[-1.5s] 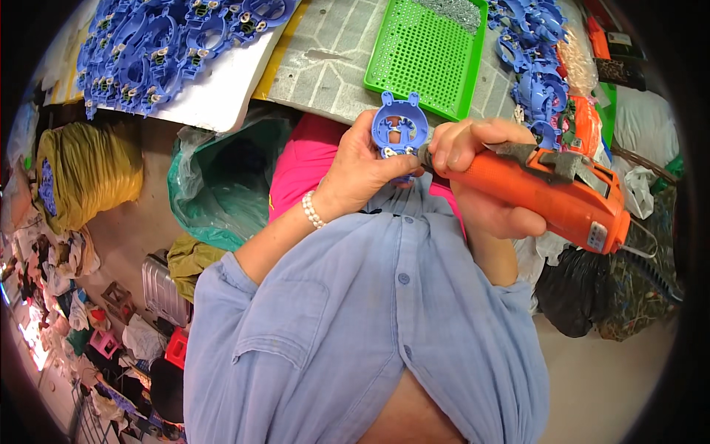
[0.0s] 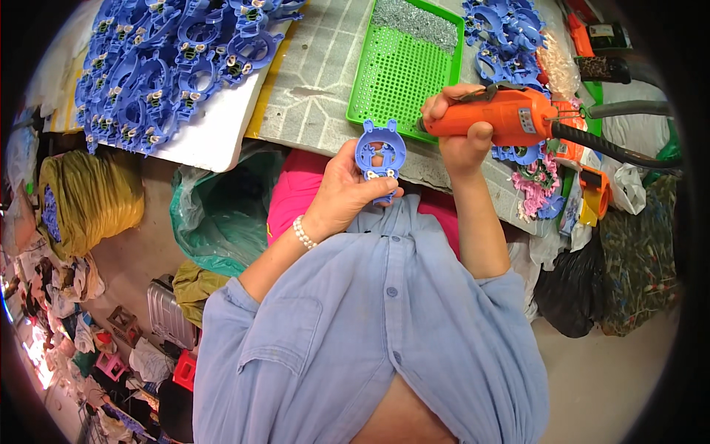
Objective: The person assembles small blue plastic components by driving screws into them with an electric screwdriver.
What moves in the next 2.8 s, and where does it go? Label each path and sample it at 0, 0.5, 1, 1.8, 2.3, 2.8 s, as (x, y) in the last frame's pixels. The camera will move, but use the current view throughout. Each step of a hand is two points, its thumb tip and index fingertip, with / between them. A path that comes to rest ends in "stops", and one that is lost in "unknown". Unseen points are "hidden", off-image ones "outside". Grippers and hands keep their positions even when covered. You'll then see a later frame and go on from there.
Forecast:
blue plastic shell with ears: (379, 154) (380, 139) (369, 136) (373, 140) (386, 141) (382, 140)
orange electric screwdriver: (490, 118) (539, 158) (491, 114) (517, 130) (520, 214) (495, 212)
left hand: (394, 180)/(384, 149) (399, 170)/(386, 138) (390, 163)/(374, 134) (392, 166)/(377, 139) (406, 171)/(390, 140) (407, 164)/(390, 137)
right hand: (487, 133)/(448, 87) (551, 197)/(489, 93) (483, 128)/(450, 85) (527, 160)/(467, 83) (537, 274)/(466, 144) (510, 264)/(431, 151)

